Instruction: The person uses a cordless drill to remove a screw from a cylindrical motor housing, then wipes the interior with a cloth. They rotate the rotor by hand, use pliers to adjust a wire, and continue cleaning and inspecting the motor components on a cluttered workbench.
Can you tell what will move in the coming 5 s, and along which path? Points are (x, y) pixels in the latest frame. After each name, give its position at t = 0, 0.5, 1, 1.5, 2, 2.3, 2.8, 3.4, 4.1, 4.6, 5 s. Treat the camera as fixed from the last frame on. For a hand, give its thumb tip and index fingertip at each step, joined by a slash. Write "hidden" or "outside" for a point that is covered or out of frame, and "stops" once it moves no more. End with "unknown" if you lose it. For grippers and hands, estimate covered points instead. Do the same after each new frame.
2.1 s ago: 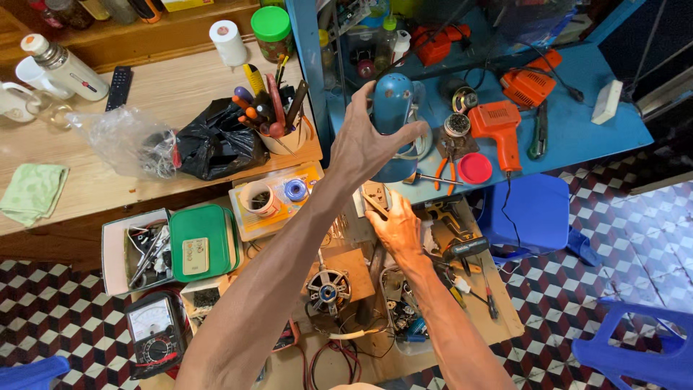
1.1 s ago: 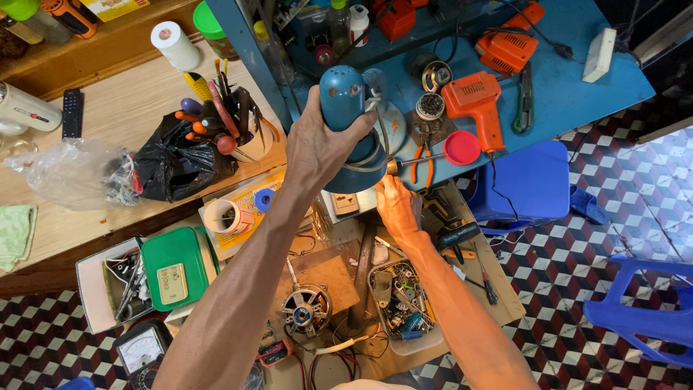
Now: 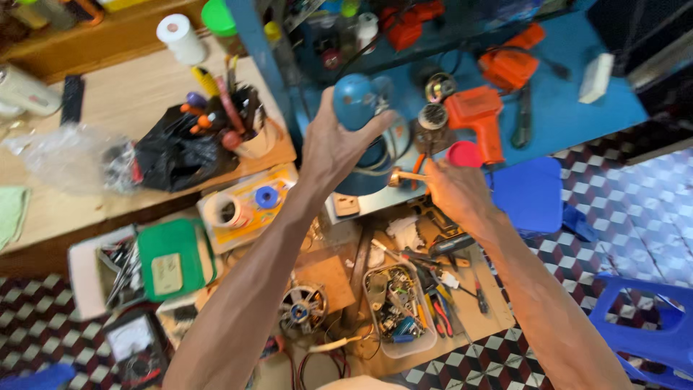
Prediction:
blue desk lamp: (361, 130) (380, 132) stops
metal rotor with shaft: (398, 177) (308, 252) (70, 333) outside outside outside hidden hidden hidden hidden hidden
long thin metal file: hidden (375, 245) (254, 330) (277, 340) outside outside (252, 383) (391, 328) (413, 178) (429, 252) (436, 205)
clear plastic bag of parts: outside outside outside outside outside outside (112, 285) (100, 263) stops
dark power strip: (339, 182) (339, 182) (339, 182) (339, 182) (339, 182) (339, 182) (339, 182) (339, 182) (363, 189) (370, 180) (369, 162)
left hand: (390, 120)/(357, 94) (211, 260)/(224, 249) (152, 298)/(143, 294) (124, 326)/(118, 315) outside outside (79, 292)/(82, 282) (117, 258)/(90, 238) (383, 197)/(348, 176) (395, 178)/(359, 157) (427, 127)/(402, 106)
right hand: (429, 181)/(434, 178) (376, 269)/(374, 268) (249, 347)/(263, 336) (273, 360)/(282, 352) outside outside/(228, 387) outside/(253, 383) (382, 360)/(384, 354) (408, 177)/(413, 179) (441, 263)/(437, 263) (433, 211)/(432, 207)

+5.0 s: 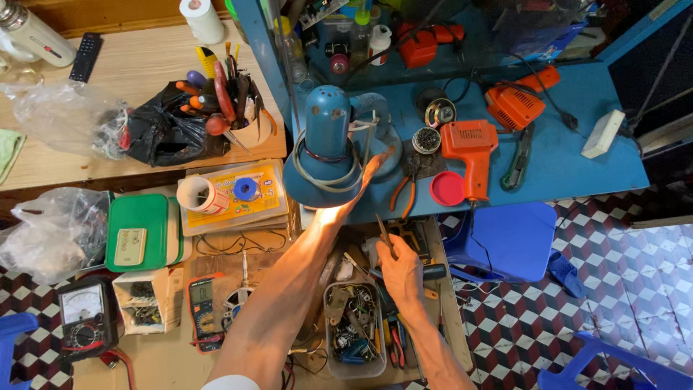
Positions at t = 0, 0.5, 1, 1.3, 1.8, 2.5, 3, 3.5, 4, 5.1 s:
blue desk lamp: (327, 146) (326, 140) (301, 179) (303, 166) (315, 158) (308, 212) stops
long thin metal file: (386, 236) (410, 186) (422, 186) (421, 185) (401, 183) (417, 106) (403, 95) (415, 221) (412, 256) (324, 347)
cylindrical motor housing: (238, 307) (238, 307) (238, 307) (238, 307) (238, 307) (238, 307) (238, 307) (238, 307) (238, 307) (283, 297)
dark power strip: (326, 183) (329, 164) (332, 146) stops
left hand: (385, 157)/(363, 130) (381, 131)/(392, 115) (398, 164)/(389, 172) (405, 186)/(382, 160) (342, 160)/(318, 118) (282, 236)/(220, 189) (200, 313)/(170, 281) (243, 301)/(227, 269) (226, 302)/(220, 278) (281, 329)/(257, 280)
right hand: (379, 242)/(382, 236) (411, 195)/(417, 184) (417, 189)/(425, 177) (417, 189)/(426, 177) (390, 181)/(395, 173) (415, 119)/(421, 118) (408, 109)/(418, 109) (403, 224)/(404, 223) (400, 263)/(400, 268) (301, 339)/(307, 329)

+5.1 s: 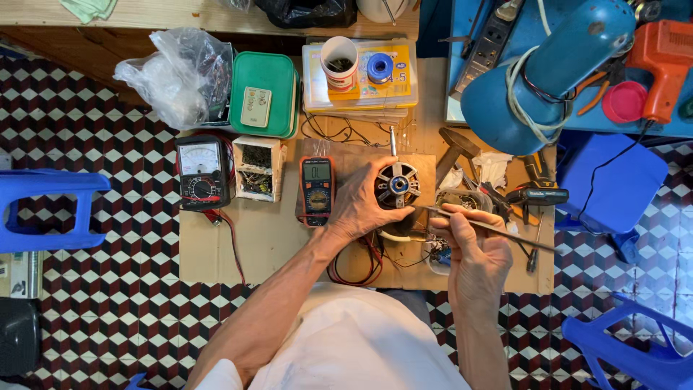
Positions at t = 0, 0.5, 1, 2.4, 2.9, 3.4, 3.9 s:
long thin metal file: (487, 227) (453, 229) stops
right hand: (461, 217)/(464, 209) (417, 208)/(423, 200) (414, 202)/(418, 193) (411, 202)/(415, 195) (409, 202)/(413, 194) (413, 200)/(418, 191) (412, 199)/(419, 191)

